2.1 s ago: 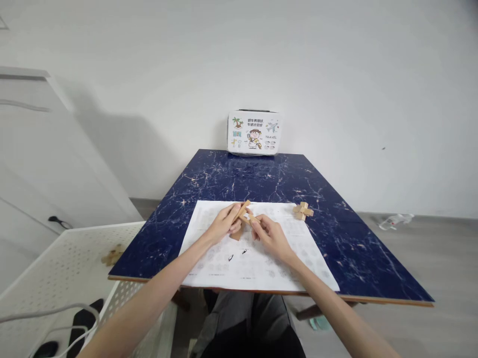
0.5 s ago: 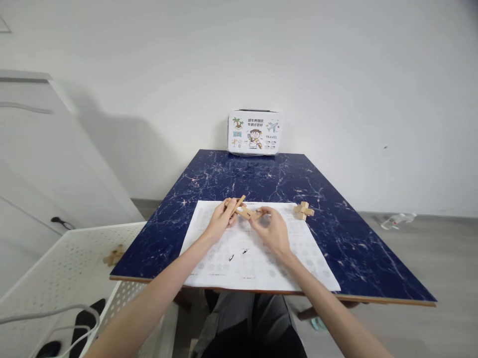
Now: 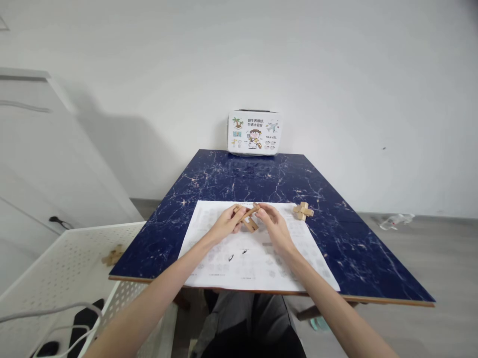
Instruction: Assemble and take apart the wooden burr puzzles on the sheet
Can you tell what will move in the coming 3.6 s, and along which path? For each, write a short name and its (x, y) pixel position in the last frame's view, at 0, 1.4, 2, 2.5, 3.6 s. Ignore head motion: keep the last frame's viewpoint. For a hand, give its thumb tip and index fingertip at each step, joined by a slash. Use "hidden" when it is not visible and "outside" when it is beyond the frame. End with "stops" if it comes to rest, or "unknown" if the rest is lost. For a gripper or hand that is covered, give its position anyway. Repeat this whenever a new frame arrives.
brown flat-slat wooden cross puzzle: (247, 215) (260, 207) (285, 207) (293, 201) (293, 201)
left hand: (247, 209)/(248, 215) (234, 200)/(238, 203) (232, 198)/(236, 204) (238, 203)/(239, 210) (237, 233)/(235, 239)
right hand: (258, 212)/(257, 206) (265, 209)/(263, 207) (295, 206)/(282, 203) (259, 219)/(257, 215) (252, 233)/(250, 243)

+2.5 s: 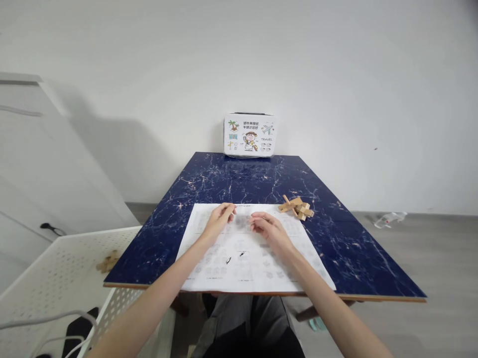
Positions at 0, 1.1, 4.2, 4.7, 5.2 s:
left hand: (235, 205)/(236, 213) (235, 235)/(233, 241) (233, 230)/(231, 233) stops
right hand: (256, 221)/(254, 217) (250, 235)/(248, 245) (290, 209)/(298, 200) (290, 210)/(295, 204) (295, 206)/(303, 204)

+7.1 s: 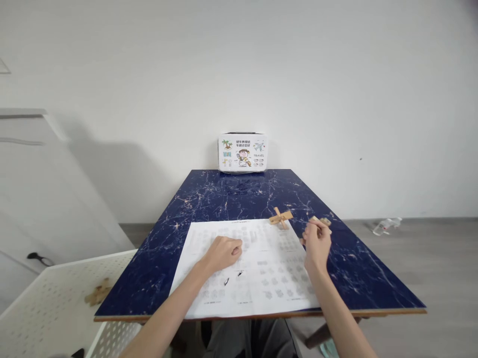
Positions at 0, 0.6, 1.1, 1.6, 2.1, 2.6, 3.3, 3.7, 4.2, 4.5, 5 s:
pale wooden block burr puzzle: (323, 224) (237, 236) (238, 232) (238, 235) (238, 235) (239, 232) (238, 235) (238, 233) (237, 236) (238, 236) (243, 239)
left hand: (232, 250)/(229, 254) (248, 250)/(245, 227) (246, 242)/(245, 229) (248, 245)/(244, 232) (248, 246)/(243, 233) (247, 243)/(243, 226) (247, 245)/(242, 228) (247, 244)/(242, 227) (240, 245)/(242, 226) (245, 247)/(242, 229) (244, 246)/(247, 229)
right hand: (307, 222)/(311, 224) (247, 226)/(253, 245) (248, 231)/(248, 235) (248, 230)/(249, 234) (248, 233)/(248, 236) (249, 231)/(247, 232) (247, 235)/(244, 231) (246, 235)/(244, 231) (245, 234)/(244, 234) (247, 234)/(244, 235) (249, 231)/(257, 245)

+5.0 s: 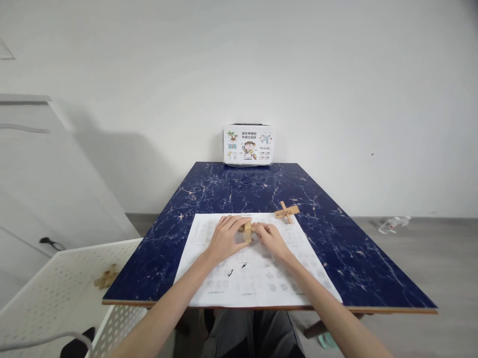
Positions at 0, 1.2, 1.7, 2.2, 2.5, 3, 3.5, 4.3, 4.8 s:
pale wooden block burr puzzle: (247, 231) (249, 228) (245, 232) (246, 230) (247, 229) (247, 231) (250, 226) (249, 227) (236, 218)
left hand: (248, 238)/(251, 222) (243, 221)/(246, 216) (247, 224)/(249, 222) (254, 246)/(253, 222) (254, 244)/(251, 224) (252, 236)/(254, 226) (243, 219)/(249, 221) (254, 243)/(250, 213) (236, 216)/(227, 203)

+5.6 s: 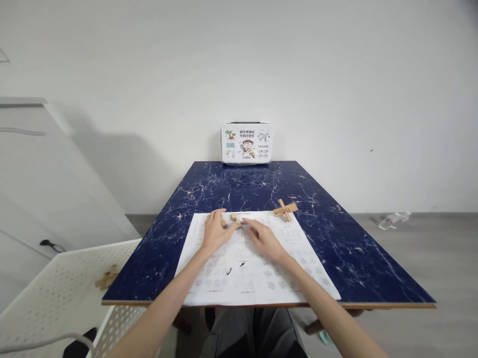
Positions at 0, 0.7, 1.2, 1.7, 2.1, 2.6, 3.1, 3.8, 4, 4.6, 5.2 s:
brown flat-slat wooden cross puzzle: (285, 210) (285, 210) (284, 209) (278, 208) (245, 224) (248, 224) (247, 224) (239, 225) stops
pale wooden block burr puzzle: (227, 221) (206, 216) (200, 222) stops
left hand: (233, 224)/(227, 211) (219, 220)/(222, 215) (232, 227)/(239, 225) (234, 229)/(240, 230) (234, 233)/(239, 217) (246, 234)/(242, 228) (243, 230)/(242, 230) (248, 240)/(240, 212) (248, 240)/(240, 216) (246, 241)/(241, 213) (250, 243)/(242, 217)
right hand: (250, 231)/(241, 221) (253, 227)/(250, 222) (268, 218)/(280, 205) (265, 217)/(269, 214) (245, 228)/(256, 237) (254, 223)/(254, 220) (256, 217)/(254, 222) (250, 226)/(247, 225) (249, 227)/(246, 226) (252, 221)/(252, 224) (250, 223)/(255, 236)

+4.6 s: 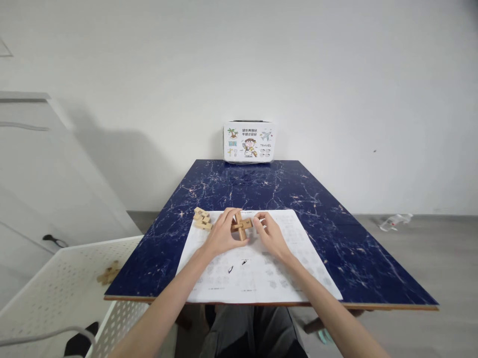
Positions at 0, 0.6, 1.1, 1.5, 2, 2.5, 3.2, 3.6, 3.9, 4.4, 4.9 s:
brown flat-slat wooden cross puzzle: (241, 225) (242, 225) (242, 225) (241, 218) (242, 221) (241, 221) (247, 227) (241, 220) (240, 221) (239, 218) (250, 218)
left hand: (248, 239)/(244, 211) (252, 241)/(244, 215) (251, 241)/(242, 216) (247, 227)/(243, 212) (248, 234)/(242, 209) (247, 233)/(241, 210) (253, 244)/(248, 213) (248, 234)/(239, 205) (249, 233)/(239, 207) (246, 227)/(240, 209) (249, 231)/(248, 224)
right hand: (254, 219)/(254, 222) (252, 221)/(257, 234) (251, 222)/(258, 235) (253, 220)/(255, 231) (253, 221)/(252, 229) (253, 224)/(253, 231) (252, 221)/(245, 217) (260, 215)/(261, 211) (259, 216)/(262, 210) (252, 225)/(247, 227) (261, 215)/(259, 227)

